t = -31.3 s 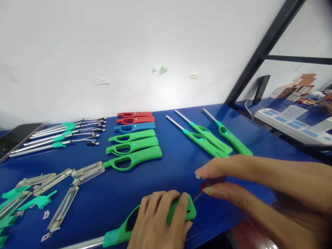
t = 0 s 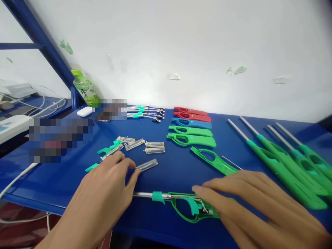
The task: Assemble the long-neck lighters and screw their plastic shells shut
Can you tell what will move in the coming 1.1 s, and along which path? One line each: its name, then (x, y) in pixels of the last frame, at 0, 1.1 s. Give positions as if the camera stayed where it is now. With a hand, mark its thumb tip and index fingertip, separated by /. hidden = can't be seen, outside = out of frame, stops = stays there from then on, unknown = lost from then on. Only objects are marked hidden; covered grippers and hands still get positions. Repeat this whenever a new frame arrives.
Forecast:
green lighter shell base half: (203, 208) (214, 209)
clear fuel tank: (146, 166) (214, 163)
left hand: (134, 167)/(133, 169) (131, 155)/(133, 153)
right hand: (226, 194)/(198, 191) (220, 172)/(212, 158)

